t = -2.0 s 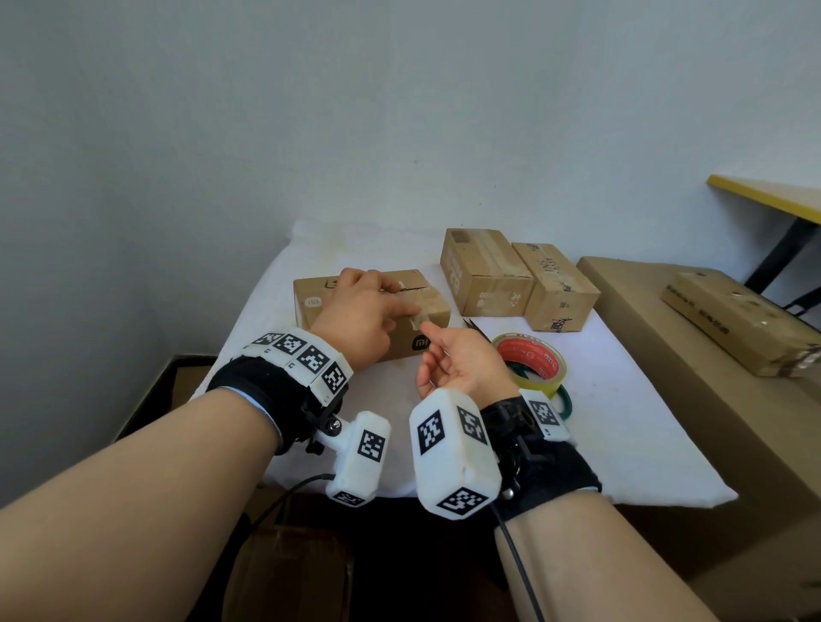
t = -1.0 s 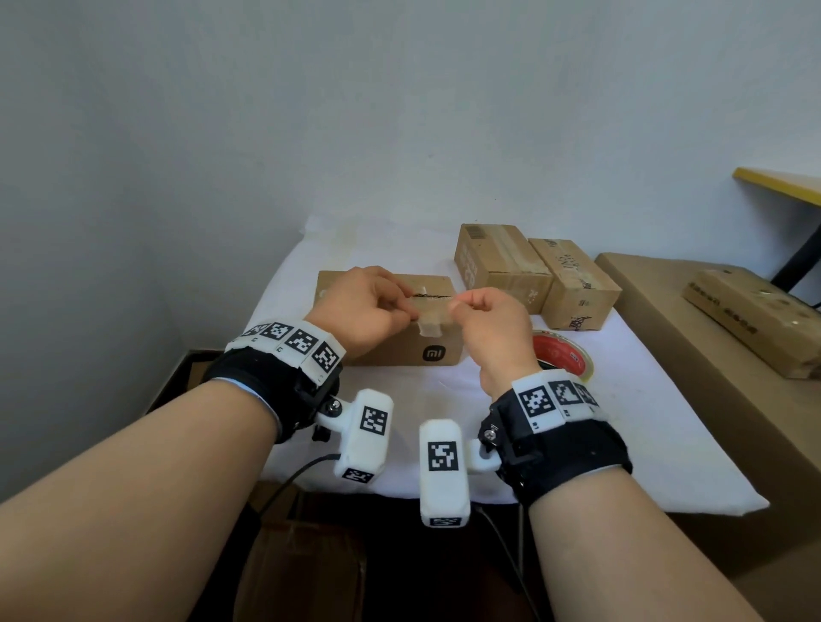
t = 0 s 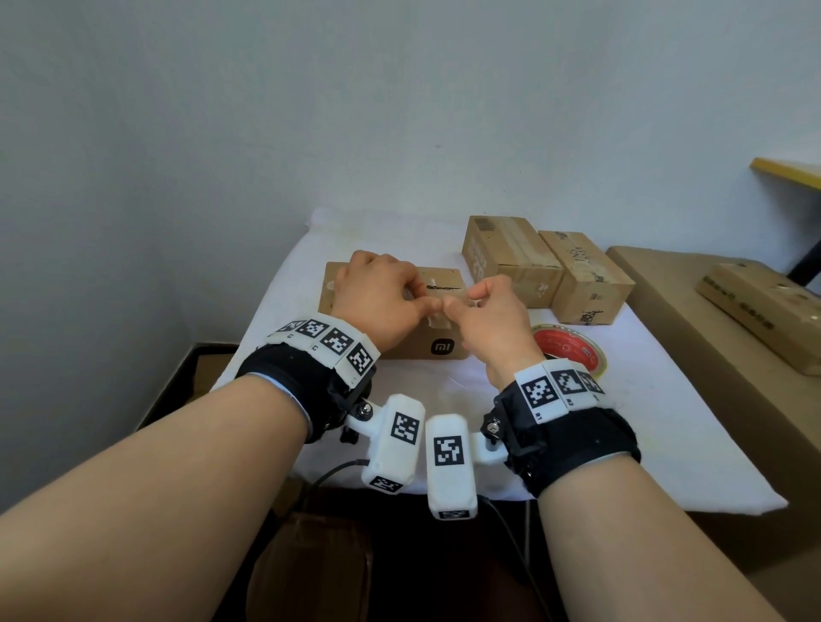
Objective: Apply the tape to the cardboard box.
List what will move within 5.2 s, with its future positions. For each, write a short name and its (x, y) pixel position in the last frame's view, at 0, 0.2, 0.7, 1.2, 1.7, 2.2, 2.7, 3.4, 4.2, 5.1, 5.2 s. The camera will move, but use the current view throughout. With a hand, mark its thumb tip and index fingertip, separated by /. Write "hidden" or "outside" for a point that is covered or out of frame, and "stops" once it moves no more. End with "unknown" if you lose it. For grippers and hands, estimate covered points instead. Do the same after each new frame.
cardboard box with Mi logo: (394, 310) (396, 310) (394, 310) (394, 310) (394, 312) (394, 310) (393, 310) (392, 312) (398, 304) (407, 299) (407, 298)
left hand: (439, 294)/(421, 296) (440, 303)/(423, 300) (439, 313)/(425, 315) (428, 319)/(424, 310) (417, 330)/(421, 306) (437, 325)/(421, 306) (408, 325)/(422, 308) (428, 350)/(435, 287) (423, 358)/(415, 296) (403, 316)/(403, 274) (404, 315)/(405, 270)
right hand: (443, 294)/(467, 292) (444, 295)/(471, 296) (440, 298)/(469, 296) (434, 308)/(469, 296) (430, 318)/(466, 286) (442, 329)/(461, 293) (457, 326)/(446, 309) (481, 316)/(475, 281) (456, 324)/(454, 287) (453, 337)/(456, 314) (460, 333)/(463, 308)

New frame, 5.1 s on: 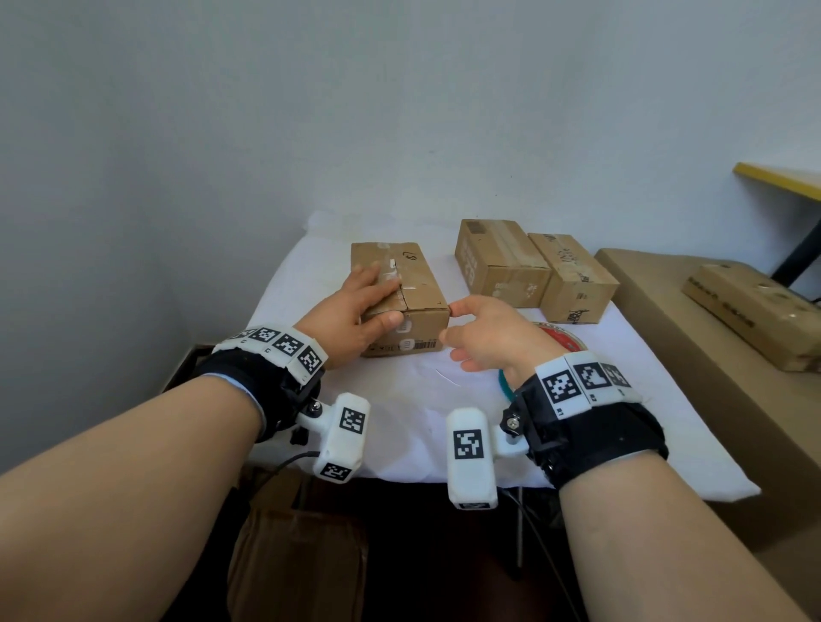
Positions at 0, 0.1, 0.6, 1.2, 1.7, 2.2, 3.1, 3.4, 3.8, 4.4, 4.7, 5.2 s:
yellow tape roll: (559, 341) (559, 341) (548, 365) (538, 341) (488, 302) (484, 298) (481, 294) (472, 277) (471, 278) (473, 282) (472, 275) (468, 271)
left hand: (395, 314)/(396, 274) (396, 313)/(397, 271) (407, 333)/(402, 272) (456, 308)/(466, 260) (476, 317)/(454, 258) (466, 288)/(467, 266) (489, 345)/(471, 253) (491, 310)/(457, 242) (487, 307)/(454, 243) (480, 315)/(455, 244) (473, 304)/(452, 241) (467, 286)/(443, 236)
right hand: (443, 334)/(446, 312) (450, 330)/(453, 307) (533, 319)/(526, 325) (534, 352)/(537, 356) (488, 336)/(484, 323) (480, 319)/(475, 306) (472, 277)/(466, 288) (475, 275)/(463, 276) (479, 278)/(462, 273) (478, 268)/(460, 275) (478, 268)/(457, 267) (474, 264)/(451, 259)

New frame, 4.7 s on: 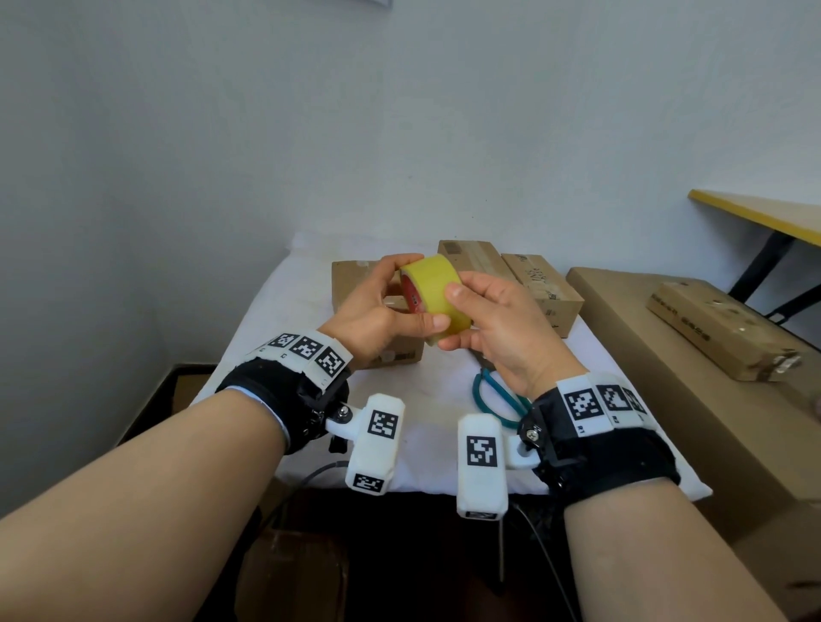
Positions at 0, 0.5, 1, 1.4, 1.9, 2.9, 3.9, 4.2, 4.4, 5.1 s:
left hand: (444, 321)/(425, 262) (437, 304)/(417, 257) (428, 280)/(418, 282) (432, 289)/(422, 258) (447, 333)/(433, 253) (446, 305)/(417, 254) (445, 340)/(421, 258) stops
right hand: (448, 287)/(428, 286) (444, 283)/(424, 279) (440, 282)/(420, 280) (440, 291)/(423, 288) (449, 291)/(430, 291) (438, 294)/(427, 305) (446, 304)/(420, 294) (448, 318)/(420, 292) (447, 300)/(427, 289) (441, 320)/(420, 295)

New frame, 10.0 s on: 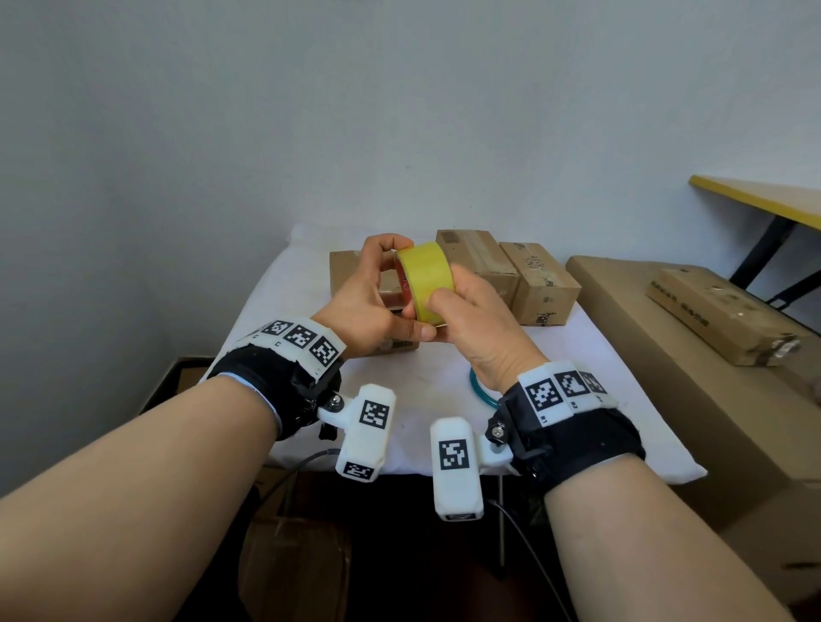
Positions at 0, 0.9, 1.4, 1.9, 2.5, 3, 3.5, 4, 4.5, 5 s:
yellow tape roll: (425, 282) (446, 286) (439, 285) (439, 288) (429, 267) (409, 266) (418, 283) (447, 307) (437, 318) (442, 322)
left hand: (431, 333)/(412, 249) (428, 283)/(422, 277) (406, 282)/(409, 283) (410, 286)/(417, 288) (415, 264)/(404, 261) (384, 246)/(379, 249) (396, 263)/(396, 266) (414, 258)/(398, 220) (434, 304)/(417, 299) (428, 304)/(423, 297)
right hand: (431, 306)/(411, 287) (437, 298)/(432, 269) (433, 305)/(423, 272) (438, 300)/(449, 255) (432, 292)/(434, 241) (412, 291)/(421, 238) (414, 302)/(425, 246) (445, 281)/(445, 287) (432, 285)/(426, 285) (436, 307)/(448, 269)

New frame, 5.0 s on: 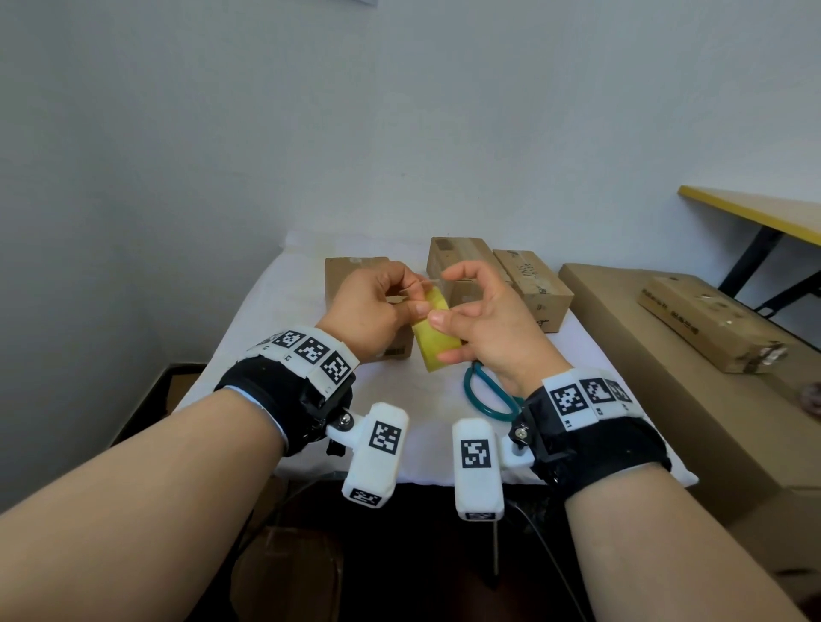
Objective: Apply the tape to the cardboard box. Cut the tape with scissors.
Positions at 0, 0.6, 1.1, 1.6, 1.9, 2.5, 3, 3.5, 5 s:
yellow tape roll: (436, 330) (442, 353) (423, 361) (401, 355) (354, 332) (362, 355) (363, 363) stops
teal-handled scissors: (477, 368) (489, 363) (490, 363) (505, 333) (491, 335) (447, 340) (433, 342) (434, 347) (426, 346)
left hand: (423, 311)/(418, 304) (428, 317)/(428, 312) (434, 321)/(433, 315) (402, 311)/(398, 307) (360, 297)/(354, 293) (372, 303)/(364, 303) (371, 315)/(364, 309) (377, 310)/(370, 312) (373, 305)/(367, 310)
right hand: (431, 314)/(442, 277) (492, 372)/(506, 371) (513, 391)/(519, 386) (480, 354)/(509, 358) (467, 362)/(491, 351) (431, 380)/(461, 344) (417, 382)/(453, 351) (417, 379)/(452, 354) (403, 376)/(452, 359)

